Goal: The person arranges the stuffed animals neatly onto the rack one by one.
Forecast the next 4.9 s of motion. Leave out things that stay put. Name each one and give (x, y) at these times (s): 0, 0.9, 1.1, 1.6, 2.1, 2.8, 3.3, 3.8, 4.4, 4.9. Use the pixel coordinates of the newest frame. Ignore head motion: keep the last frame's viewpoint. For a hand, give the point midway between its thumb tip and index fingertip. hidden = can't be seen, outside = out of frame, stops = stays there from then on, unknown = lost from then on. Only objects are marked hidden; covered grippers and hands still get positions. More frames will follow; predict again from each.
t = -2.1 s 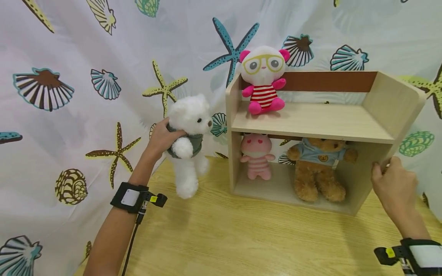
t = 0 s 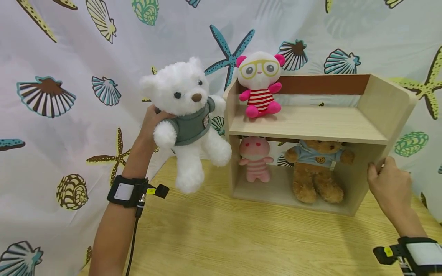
white teddy bear in green shirt: (188, 125) (212, 119) (218, 117) (236, 111) (254, 106) (274, 101) (289, 93) (301, 90) (308, 87) (313, 85)
left hand: (179, 109) (203, 100) (207, 99) (223, 93) (241, 89) (261, 82) (275, 75) (285, 72) (291, 72) (298, 71)

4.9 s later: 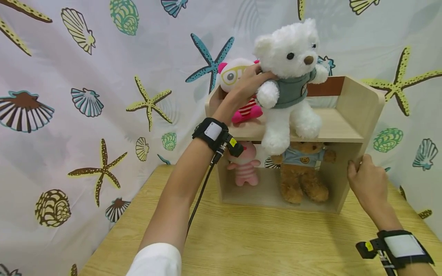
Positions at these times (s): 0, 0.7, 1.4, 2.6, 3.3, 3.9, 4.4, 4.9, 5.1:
white teddy bear in green shirt: (290, 88) (295, 87) (300, 85) (312, 83) (316, 82) (319, 83) (323, 84) (331, 83) (334, 84)
left hand: (275, 75) (280, 75) (286, 71) (297, 68) (301, 70) (304, 70) (313, 68) (320, 67) (323, 68)

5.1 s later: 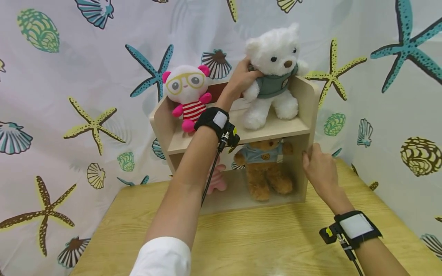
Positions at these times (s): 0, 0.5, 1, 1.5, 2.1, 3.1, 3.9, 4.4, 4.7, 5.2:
white teddy bear in green shirt: (274, 82) (272, 78) (266, 79) (264, 80) stops
left hand: (263, 67) (258, 65) (253, 73) (248, 72) (236, 78) (221, 96) (215, 118) (208, 127) (204, 131) (198, 139)

